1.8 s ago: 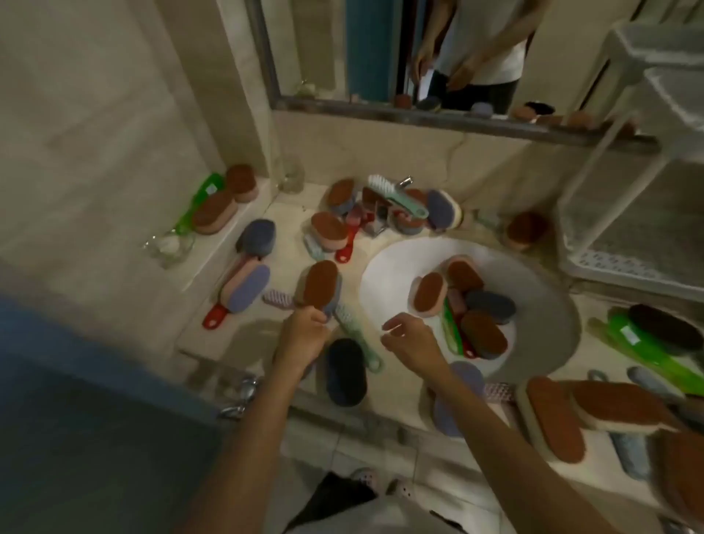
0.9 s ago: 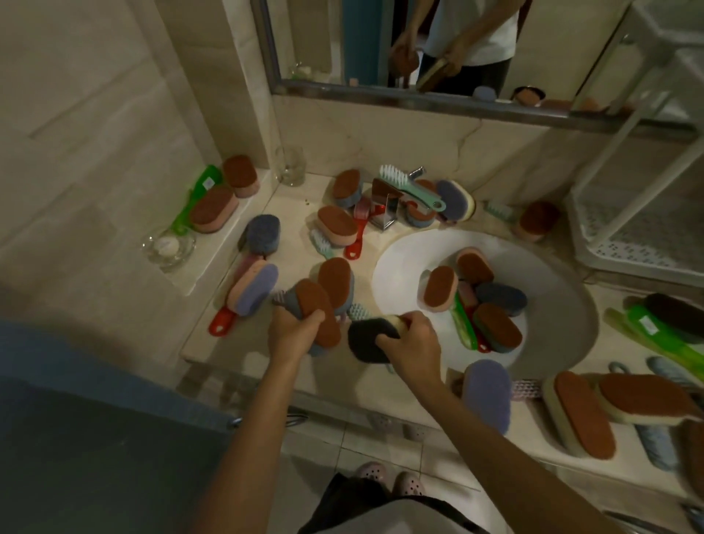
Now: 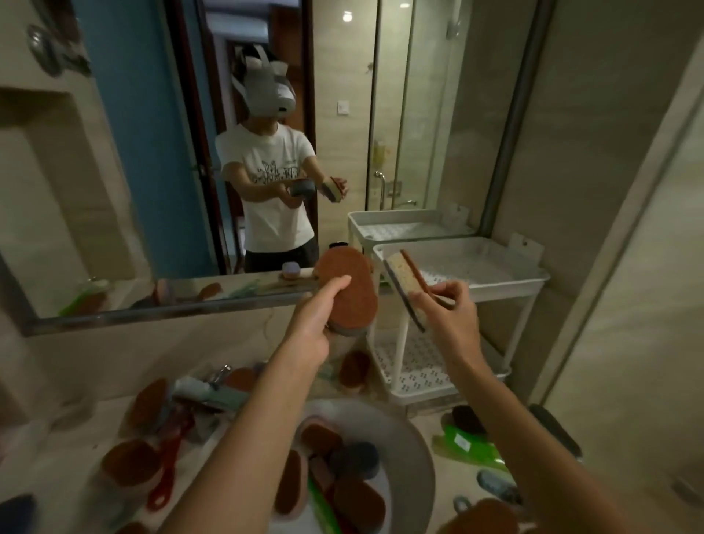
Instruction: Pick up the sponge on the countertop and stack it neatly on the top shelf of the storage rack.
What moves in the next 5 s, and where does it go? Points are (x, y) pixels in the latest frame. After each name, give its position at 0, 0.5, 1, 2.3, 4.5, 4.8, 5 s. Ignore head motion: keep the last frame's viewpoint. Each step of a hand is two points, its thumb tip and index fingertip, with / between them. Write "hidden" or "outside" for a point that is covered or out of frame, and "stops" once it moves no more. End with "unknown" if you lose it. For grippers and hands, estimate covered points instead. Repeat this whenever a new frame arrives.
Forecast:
blue oval sponge with brown top: (347, 288) (424, 261) (421, 262) (405, 256) hidden (409, 264) (409, 264)
yellow oval sponge with brown top and black base: (409, 287) (471, 244) (454, 254) (431, 254) hidden (436, 258) (436, 258)
pink oval sponge with brown top and purple base: hidden hidden hidden hidden outside (146, 419) (234, 350)
blue oval sponge with brown top: hidden hidden hidden hidden (71, 511) (152, 397) (248, 328)
left hand: (352, 276)/(349, 279) (424, 249)/(385, 237) (427, 281)/(428, 257) (416, 274)/(410, 247) outside (108, 394)/(144, 406) (232, 329)/(245, 337)
right hand: (408, 288)/(427, 289) (462, 248)/(479, 241) (448, 256)/(456, 250) (426, 268)/(424, 248) (76, 521)/(130, 477) (167, 411)/(201, 383) (256, 339)/(288, 323)

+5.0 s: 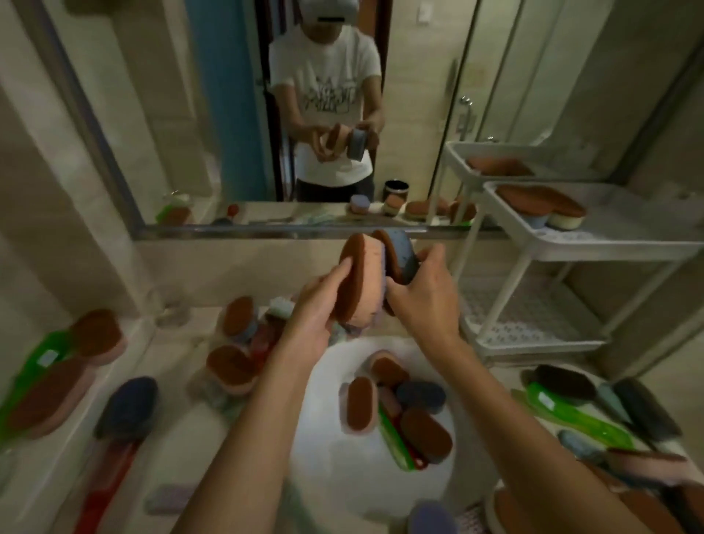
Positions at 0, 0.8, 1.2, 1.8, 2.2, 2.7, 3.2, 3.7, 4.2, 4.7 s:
pink oval sponge with brown top and purple base: (361, 280) (565, 157) (542, 178) (563, 175) (632, 178) (606, 198) (613, 198) (609, 197) (621, 204) (621, 204)
blue oval sponge with brown top: (397, 259) (632, 178) (586, 204) stops
left hand: (350, 258)/(356, 268) (583, 131)/(556, 149) (552, 156)/(533, 169) (574, 157)/(558, 159) (607, 165)/(611, 177) (606, 221)/(592, 193) (605, 220)/(590, 192) (603, 220)/(589, 193) (621, 177)/(613, 177) (559, 390)/(549, 391)
right hand: (378, 271)/(413, 259) (634, 172)/(639, 174) (596, 198)/(588, 203) (612, 184)/(610, 166) (639, 177)/(637, 170) (622, 194)/(617, 186) (616, 209)/(613, 190) (611, 224)/(610, 190) (652, 212)/(634, 195) (609, 420)/(596, 398)

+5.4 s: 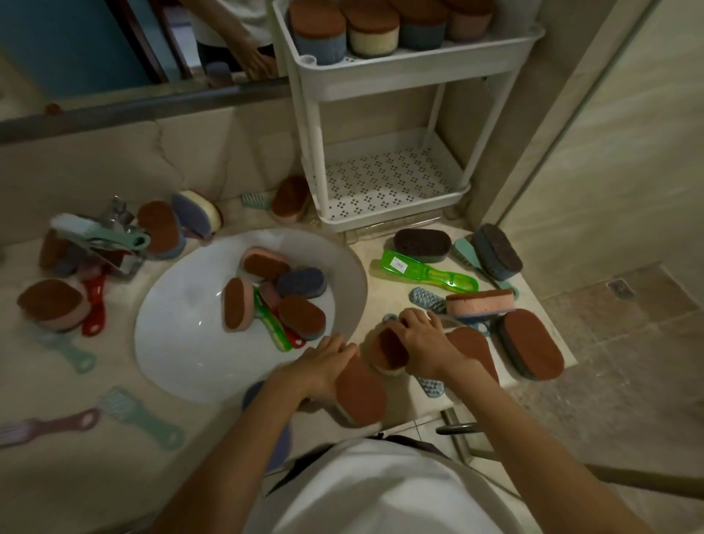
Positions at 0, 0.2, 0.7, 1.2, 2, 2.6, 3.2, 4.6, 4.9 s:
yellow oval sponge with brown top: (357, 391) (359, 358) (385, 63) (385, 11) (389, 38) (372, 44) stops
yellow oval sponge with brown top: (388, 347) (401, 316) (478, 82) outside (452, 34) (475, 25) stops
pink oval sponge with brown top: (473, 351) (473, 351) (473, 351) (473, 351) (473, 351) (473, 351) (475, 346) (456, 256) (428, 165)
blue oval sponge with brown top: (529, 345) (529, 345) (529, 345) (529, 345) (529, 345) (529, 345) (529, 345) (537, 251) (498, 164)
left hand: (337, 399)/(352, 359) (342, 378)/(351, 337) (365, 118)/(351, 13) (374, 53)/(345, 1) (391, 62)/(375, 24) (411, 72)/(410, 50) (422, 323)/(423, 318) (446, 230)/(425, 219) (423, 159)/(393, 128)
right hand: (406, 358)/(386, 314) (407, 334)/(401, 284) (463, 133)/(489, 47) (469, 25)/outside (444, 78)/(425, 25) (458, 122)/(444, 87) (450, 356)/(489, 329) (525, 284)/(562, 259) (477, 202)/(516, 178)

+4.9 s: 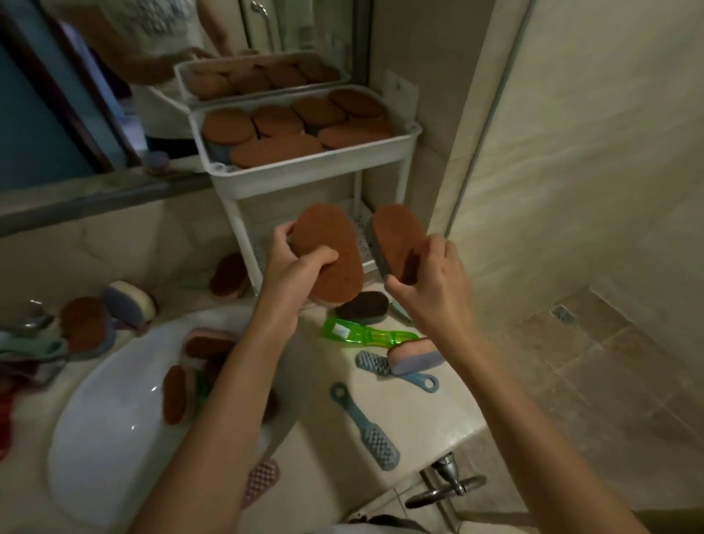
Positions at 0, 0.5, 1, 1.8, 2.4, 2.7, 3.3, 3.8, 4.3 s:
pink oval sponge with brown top: (329, 253) (269, 126) (226, 94) (230, 109) (233, 110) (234, 109) (222, 104) stops
blue oval sponge with brown top: (396, 241) (331, 118) (290, 70) (270, 85) (264, 85) (264, 89) (273, 98) stops
pink oval sponge with brown top and purple base: (415, 356) (415, 356) (415, 356) (415, 356) (415, 356) (415, 356) (415, 356) (403, 359) (354, 327)
left hand: (330, 243)/(303, 217) (248, 89)/(239, 91) (215, 73)/(210, 81) (217, 86)/(186, 84) (216, 93)/(205, 81) (217, 93)/(207, 84) (238, 113)/(256, 112) (344, 354)/(353, 357) (347, 313)/(351, 319)
right hand: (386, 274)/(416, 250) (316, 152)/(354, 126) (283, 96)/(314, 71) (261, 95)/(287, 74) (256, 90)/(261, 80) (264, 91)/(265, 87) (317, 163)/(304, 153) (404, 367)/(399, 338) (362, 348)/(354, 316)

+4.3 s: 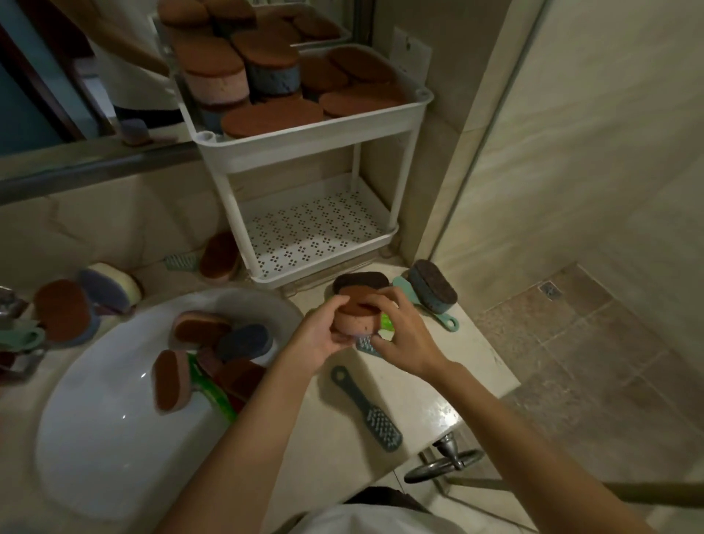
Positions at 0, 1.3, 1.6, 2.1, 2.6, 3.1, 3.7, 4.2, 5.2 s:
pink oval sponge with brown top and purple base: (357, 312) (358, 157) (295, 12) outside (243, 11) outside (358, 30) (351, 35) (365, 56)
blue oval sponge with worn brown top: (432, 285) (414, 153) (363, 13) (317, 30) (309, 50) (315, 53) (322, 58) stops
left hand: (349, 297)/(353, 302) (356, 180)/(339, 160) outside/(274, 7) outside outside/(239, 4) outside (324, 53)/(321, 32) (324, 51)/(320, 34) (296, 315)/(302, 317)
right hand: (367, 334)/(357, 301) (409, 199)/(435, 178) (358, 68)/(391, 33) (334, 17)/outside (304, 49)/(301, 40) (293, 36)/outside (354, 45)/(354, 16) (351, 70)/(343, 33) (364, 299)/(355, 267)

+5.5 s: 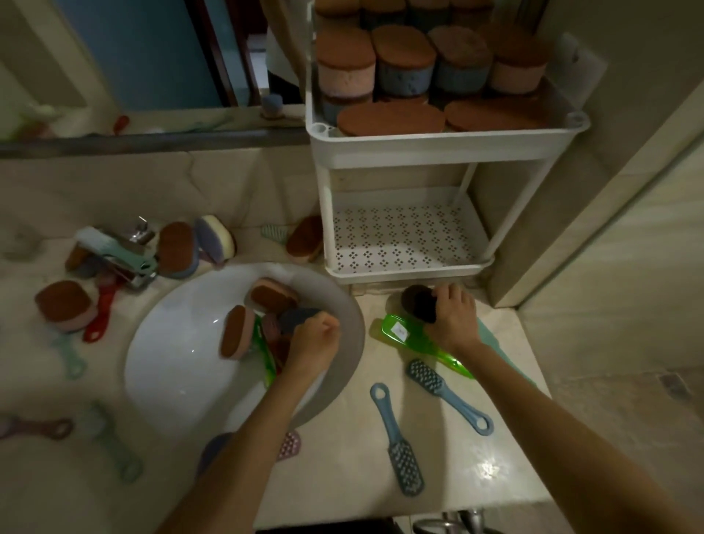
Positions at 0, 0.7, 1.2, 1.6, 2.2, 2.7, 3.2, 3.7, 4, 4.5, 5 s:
blue oval sponge with brown top and black base: (421, 303) (276, 362) (267, 397) (304, 395) (310, 308) (423, 115) (384, 106) (388, 116) (404, 122) stops
pink oval sponge with brown top and purple base: (215, 454) (215, 454) (215, 454) (224, 490) (213, 343) (268, 107) (291, 62) (298, 48) outside (499, 41) (491, 88)
left hand: (332, 327)/(338, 329) (240, 361)/(234, 356) (226, 399)/(216, 411) (251, 470)/(219, 410) (207, 308)/(229, 306) (276, 90)/(268, 90) (287, 38)/(283, 57) (295, 30)/(287, 38) outside outside/(463, 7) (433, 97)/(434, 54)
right hand: (430, 320)/(436, 292) (276, 351)/(268, 353) (239, 447)/(259, 376) (273, 441)/(299, 387) (271, 358)/(307, 294) (395, 153)/(440, 69) (385, 106)/(383, 47) (388, 115)/(382, 66) (412, 61)/outside (530, 80)/(536, 21) (502, 106)/(518, 57)

